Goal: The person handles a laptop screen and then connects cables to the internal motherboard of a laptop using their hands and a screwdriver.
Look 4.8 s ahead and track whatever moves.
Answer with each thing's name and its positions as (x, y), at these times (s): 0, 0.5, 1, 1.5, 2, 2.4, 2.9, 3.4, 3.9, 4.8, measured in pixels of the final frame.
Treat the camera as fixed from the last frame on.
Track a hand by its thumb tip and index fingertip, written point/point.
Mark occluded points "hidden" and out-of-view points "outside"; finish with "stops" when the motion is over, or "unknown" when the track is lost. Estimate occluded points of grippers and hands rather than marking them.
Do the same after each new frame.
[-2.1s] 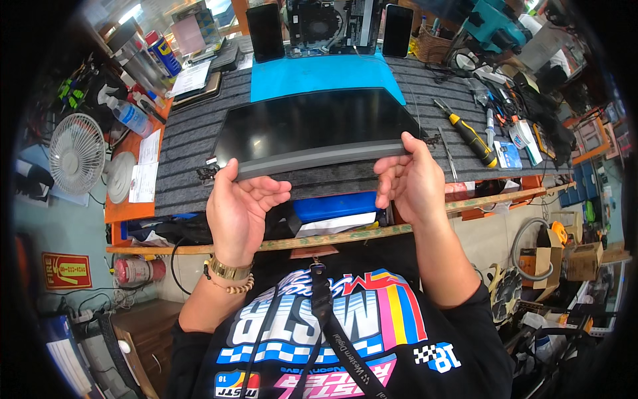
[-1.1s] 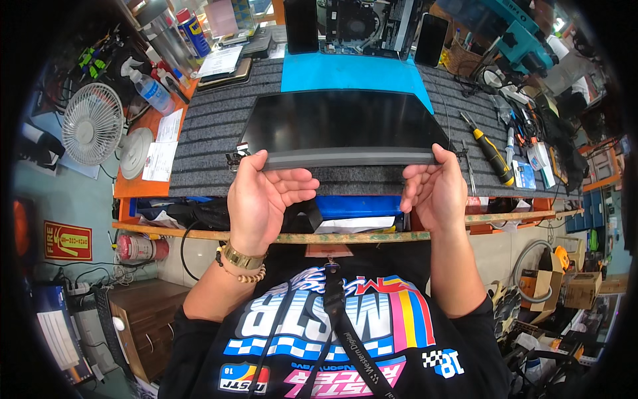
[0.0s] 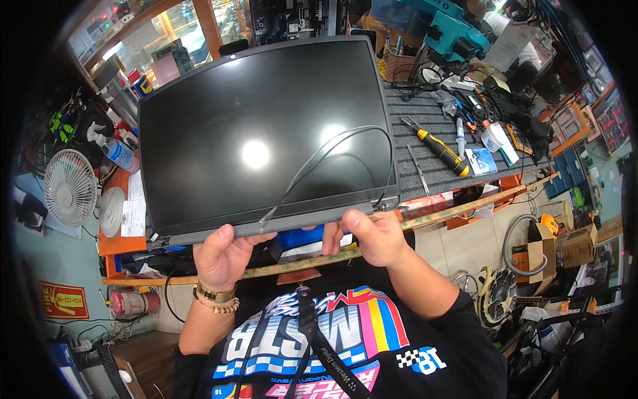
black laptop screen assembly: (267, 140) (237, 134) (236, 135) (239, 136) (236, 137) (259, 176) (277, 177) (282, 181) (305, 178) (402, 153)
left hand: (220, 229)/(240, 199) (201, 250)/(194, 211) (199, 258)/(187, 214) (200, 260)/(187, 216) (198, 255)/(186, 212) (213, 243)/(230, 221) (240, 226)/(259, 213) (249, 227)/(270, 218) (272, 242)/(288, 221) (251, 9)/(244, 13)
right hand: (346, 217)/(322, 225) (374, 228)/(378, 212) (373, 228)/(372, 217) (374, 228)/(373, 217) (373, 227)/(372, 217) (364, 230)/(364, 222) (378, 220)/(378, 213) (406, 185)/(378, 185) (412, 196)/(384, 192) (481, 201)/(465, 186)

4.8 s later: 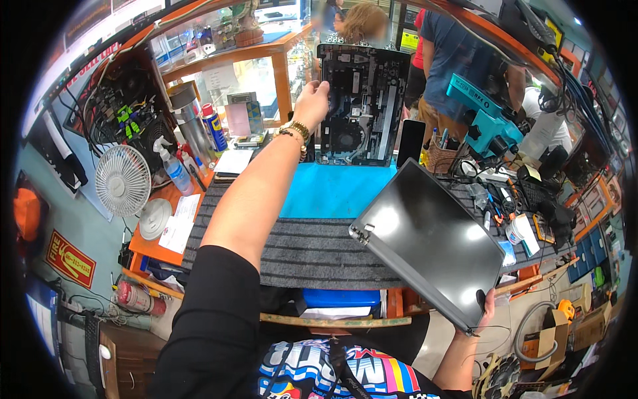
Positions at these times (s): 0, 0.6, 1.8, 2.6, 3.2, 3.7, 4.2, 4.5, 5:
black laptop screen assembly: (431, 241) (417, 246) (445, 230) (446, 235) (465, 222) (471, 217) (476, 213) (486, 212) (485, 209)
open laptop base with exposed motherboard: (361, 105) (365, 108) (337, 125) (291, 250) (300, 271) (310, 273) stops
blue silicone work mat: (334, 192) (334, 192) (334, 192) (334, 192) (334, 192) (334, 192) (334, 192) (342, 185) (341, 180)
left hand: (324, 84)/(317, 84) (341, 80)/(341, 85) (305, 71)/(307, 74) (236, 239)/(252, 231) (251, 286)/(266, 280) (237, 282)/(263, 310) (360, 243)/(361, 229) (393, 220)/(413, 210) (384, 221)/(408, 215)
right hand: (493, 291)/(481, 277) (488, 287)/(476, 274) (498, 288)/(487, 268) (520, 289)/(507, 274) (528, 284)/(515, 268) (527, 277)/(517, 263) (532, 279)/(521, 266) (538, 288)/(526, 263) (537, 282)/(525, 258)

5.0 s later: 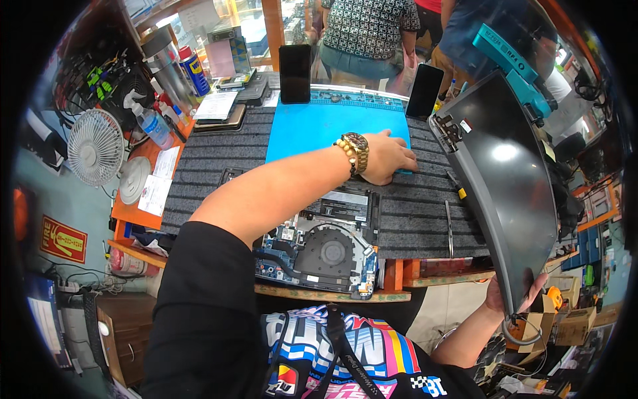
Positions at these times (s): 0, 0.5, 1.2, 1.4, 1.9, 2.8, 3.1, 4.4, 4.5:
black laptop screen assembly: (503, 180) (505, 182) (502, 181) (501, 182) (461, 179) (346, 193) (350, 106) (341, 64) (338, 63)
left hand: (387, 176)/(415, 171) (357, 173)/(390, 162) (318, 172)/(365, 140) (322, 168)/(363, 139) (331, 156)/(341, 128) (294, 118)/(301, 135) (277, 84)/(291, 94) (287, 75)/(283, 65) (274, 100)/(273, 86)
right hand: (545, 277)/(539, 248) (549, 279)/(542, 251) (549, 275)/(542, 245) (549, 276)/(542, 245) (536, 255)/(528, 234) (496, 169)/(459, 144) (432, 119)/(411, 102) (408, 42)/(412, 48) (414, 62)/(422, 63)

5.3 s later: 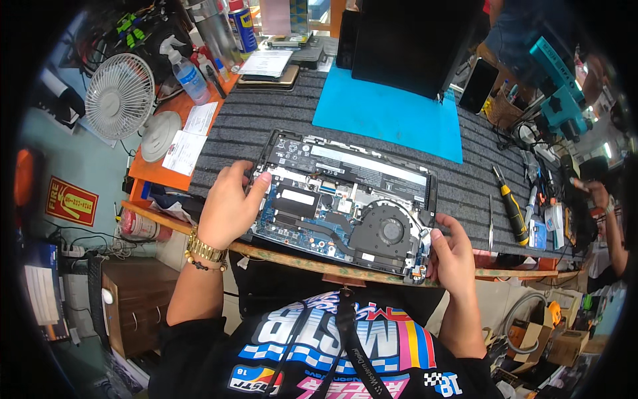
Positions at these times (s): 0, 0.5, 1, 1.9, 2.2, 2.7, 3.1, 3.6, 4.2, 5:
open laptop base with exposed motherboard: (344, 204) (366, 189) (384, 154) stops
left hand: (265, 176)/(248, 166) (289, 158)/(269, 155) (330, 124)/(300, 126) (350, 138)/(328, 137) (353, 121)/(330, 122) (362, 136)/(356, 135) (388, 178)/(390, 163) (402, 205)/(404, 195) (389, 197)/(399, 190) (433, 217)/(440, 212)
right hand: (431, 231)/(435, 219) (458, 203)/(457, 195) (462, 172)/(466, 167) (458, 166)/(462, 172) (458, 166)/(463, 172) (460, 176)/(465, 183) (459, 176)/(463, 190) (463, 174)/(464, 184) (453, 171)/(455, 182) (455, 209)/(466, 206)

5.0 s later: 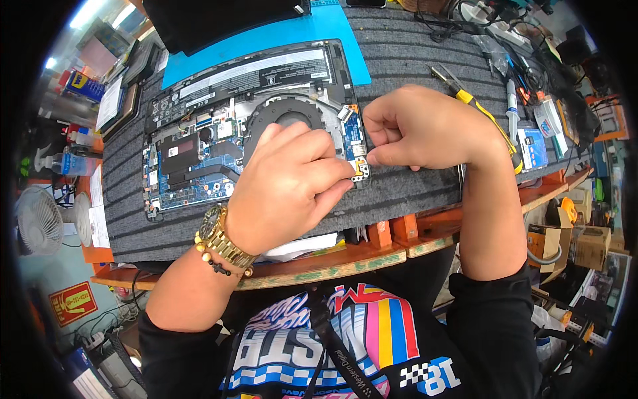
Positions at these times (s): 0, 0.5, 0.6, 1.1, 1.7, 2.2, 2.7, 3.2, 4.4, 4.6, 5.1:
left hand: (341, 185)/(346, 177) (341, 186)/(348, 178) (341, 186)/(348, 178) (341, 185)/(348, 178) (340, 177)/(344, 172) (338, 167)/(341, 163) (338, 163)/(342, 158) (337, 164)/(342, 158) (329, 171)/(334, 162) (327, 170)/(332, 163) (319, 166)/(323, 157)
right hand: (377, 158)/(397, 147) (373, 161)/(394, 144) (374, 161)/(395, 143) (371, 156)/(395, 142) (382, 156)/(394, 151) (379, 172)/(380, 152) (376, 162)/(377, 153) (371, 155)/(376, 145) (379, 159)/(378, 153) (378, 162)/(376, 153) (394, 104)/(399, 102)

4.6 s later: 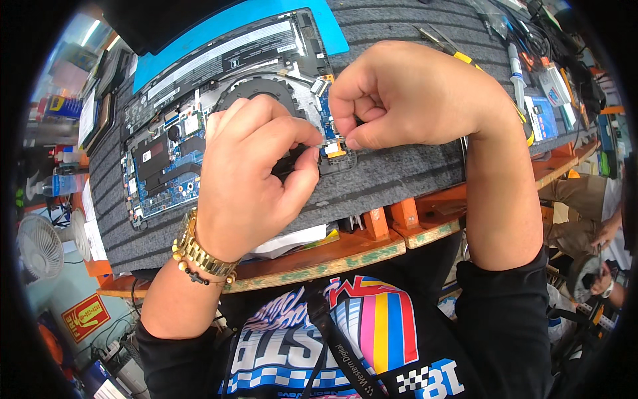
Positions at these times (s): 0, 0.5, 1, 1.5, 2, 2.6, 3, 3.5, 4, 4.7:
yellow and black electric screwdriver: (465, 59) (465, 59) (465, 59) (504, 97) (494, 160) (517, 305) hidden outside outside outside
left hand: (307, 155)/(311, 146) (296, 151)/(299, 141) (294, 131)/(292, 126) (288, 121)/(284, 121) (292, 122)/(289, 119) (295, 125)/(284, 104) (314, 134)/(299, 114) (326, 150)/(307, 92) (336, 166)/(324, 117) (331, 168)/(324, 114)
right hand: (366, 140)/(363, 130) (380, 71)/(386, 69) (478, 31)/(482, 29) (488, 70)/(489, 63) (523, 87)/(460, 74) unknown

